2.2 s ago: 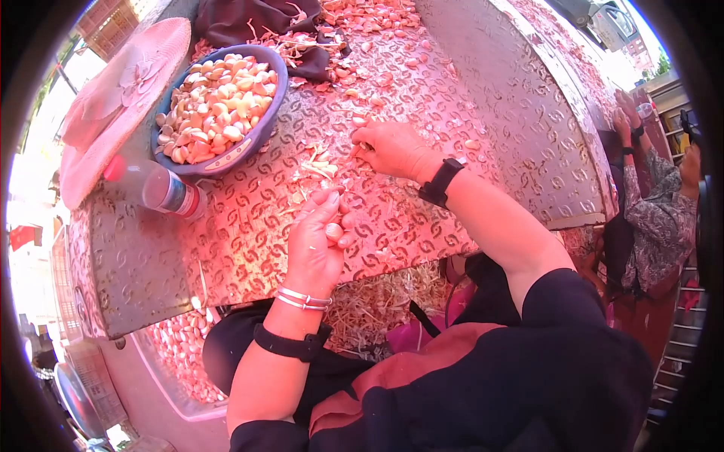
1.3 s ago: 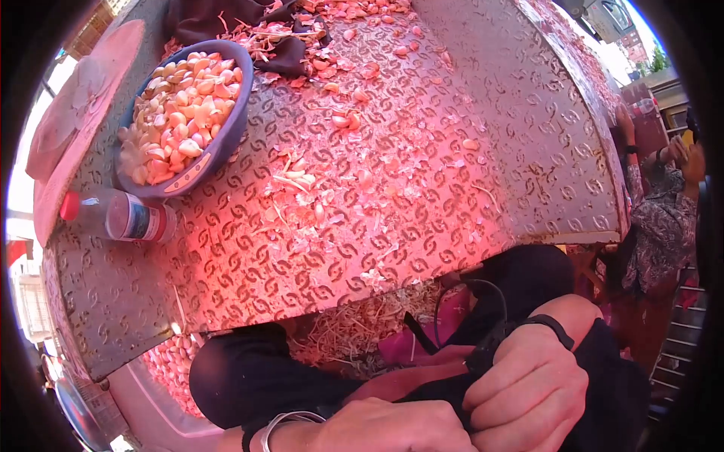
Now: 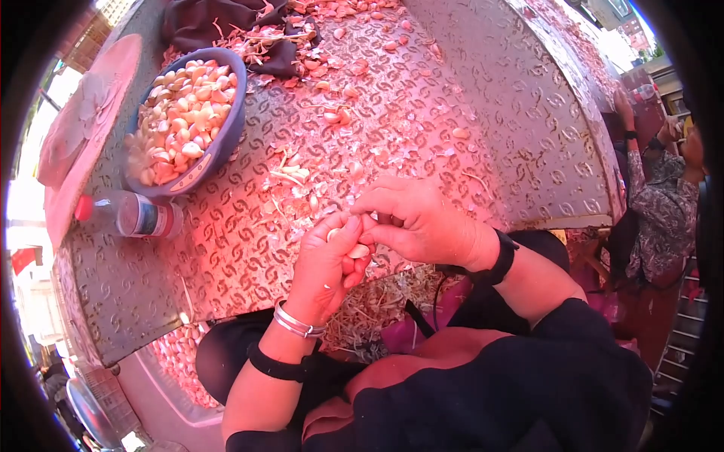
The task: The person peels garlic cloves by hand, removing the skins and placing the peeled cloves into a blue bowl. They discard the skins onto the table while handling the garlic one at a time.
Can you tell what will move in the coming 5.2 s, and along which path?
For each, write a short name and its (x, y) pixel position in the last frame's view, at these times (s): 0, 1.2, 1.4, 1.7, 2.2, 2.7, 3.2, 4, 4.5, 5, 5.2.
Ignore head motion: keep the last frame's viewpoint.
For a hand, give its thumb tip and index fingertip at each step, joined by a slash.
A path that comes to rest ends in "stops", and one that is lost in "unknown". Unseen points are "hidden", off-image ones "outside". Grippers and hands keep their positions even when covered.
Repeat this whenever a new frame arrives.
handful of garlic cloves: hidden hidden hidden hidden (313, 210) (294, 230) (275, 231) (418, 434) (358, 304) (330, 235) (343, 235)
left hand: (353, 216)/(367, 224) (157, 375)/(166, 370) (162, 371)/(164, 363) (284, 287)/(290, 271) (300, 206)/(320, 207) (283, 224)/(294, 195) (263, 219)/(272, 203) (404, 450)/(433, 406) outside (321, 210)/(339, 207) (346, 210)/(352, 207)
right hand: (373, 225)/(364, 215) (365, 191)/(357, 178) (355, 173)/(351, 170) (375, 173)/(376, 171) (330, 201)/(330, 190) (353, 199)/(348, 194) (304, 179)/(295, 175) (393, 163)/(390, 151) (379, 185)/(382, 178) (362, 222)/(359, 211) (367, 226)/(365, 217)

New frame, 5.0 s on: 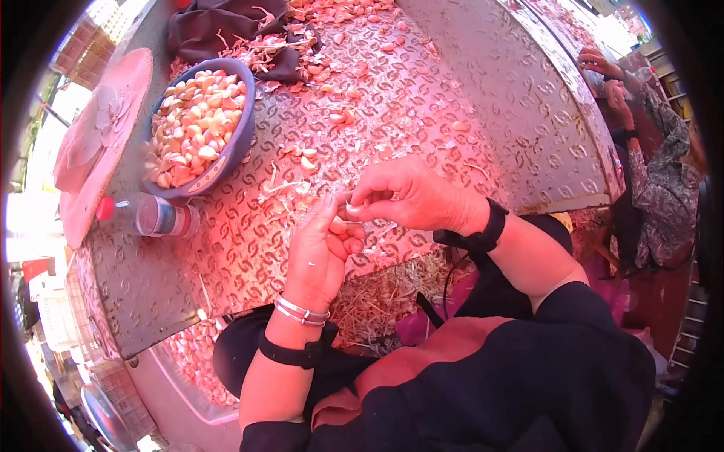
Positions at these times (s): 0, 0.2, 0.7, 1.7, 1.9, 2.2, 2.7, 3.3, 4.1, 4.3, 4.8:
handful of garlic cloves: (338, 224) (351, 224) (357, 218) (345, 201) (344, 231) (335, 249) (338, 271) (331, 256) (325, 241) stops
small peeled garlic clove: hidden hidden hidden (363, 184) (369, 170) (332, 154) (271, 131) hidden hidden hidden hidden
left hand: (330, 201)/(346, 198) (353, 201)/(359, 199) (359, 203)/(364, 202) (346, 193)/(344, 181) (349, 204)/(354, 204) (353, 235)/(351, 228) (344, 263)/(347, 253) (366, 272)/(374, 263) (310, 222)/(325, 217) (307, 219)/(320, 210) (306, 215)/(325, 212)
right hand: (367, 210)/(364, 200) (372, 214)/(370, 205) (376, 213)/(377, 205) (367, 187)/(358, 181) (366, 168)/(361, 171) (303, 166)/(303, 158) (249, 125)/(254, 121) (323, 205)/(319, 201) (318, 145)/(310, 141) (326, 149)/(317, 146) (330, 123)/(330, 116)

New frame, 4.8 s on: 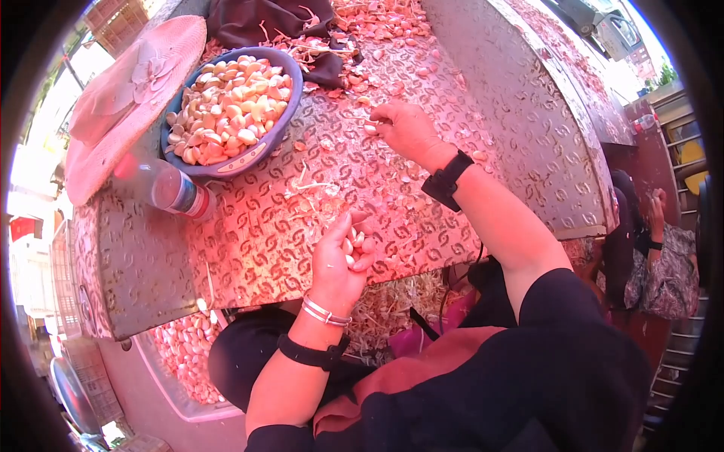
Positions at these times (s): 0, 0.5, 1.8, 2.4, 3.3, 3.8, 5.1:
handful of garlic cloves: (353, 245) (361, 244) (365, 235) (372, 246) (353, 238) (371, 247) (373, 270)
left hand: (342, 215)/(360, 215) (356, 215)/(366, 219) (361, 209)/(370, 213) (359, 215)/(367, 220) (346, 210)/(354, 208) (367, 214)/(372, 222) (377, 245)/(380, 238)
right hand: (370, 132)/(370, 126) (393, 152)/(392, 147) (372, 203)/(365, 197) (384, 250)/(381, 240) (366, 192)/(361, 187) (382, 236)/(386, 226) (384, 146)/(376, 139)

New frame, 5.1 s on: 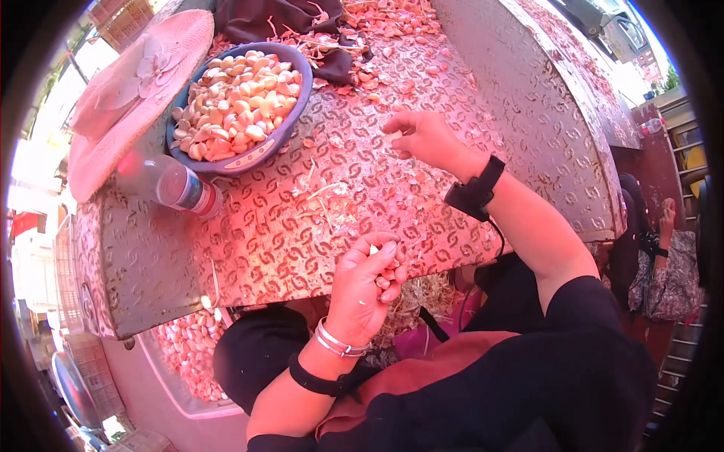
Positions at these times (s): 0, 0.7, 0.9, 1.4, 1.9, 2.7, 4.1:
handful of garlic cloves: (384, 271) (386, 295) (394, 302) (367, 272) (300, 230) (309, 294) outside
thin dry garlic stem: (324, 189) (316, 192) (347, 229) (363, 226) (363, 226) hidden hidden
left hand: (388, 245)/(391, 239) (390, 268)/(396, 261) (402, 275)/(411, 267) (353, 240)/(371, 238) (275, 202)/(293, 189) (267, 264)/(294, 253) (323, 447)/(339, 446)
right hand: (395, 145)/(387, 137) (325, 178)/(323, 171) (358, 214)/(352, 207) (332, 164)/(328, 159) (237, 108)/(231, 106) (321, 297)/(302, 283) outside

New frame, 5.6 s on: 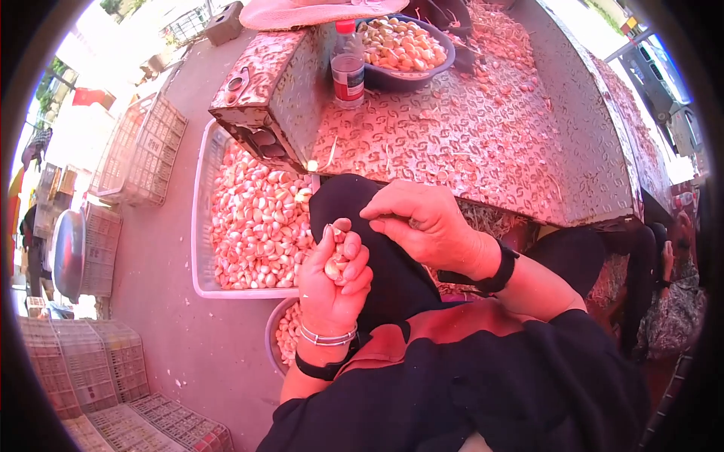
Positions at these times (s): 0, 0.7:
handful of garlic cloves: (337, 259) (456, 274)
left hand: (323, 228)/(338, 229) (452, 239)/(461, 242)
right hand: (380, 225)/(373, 215) (470, 262)/(471, 239)

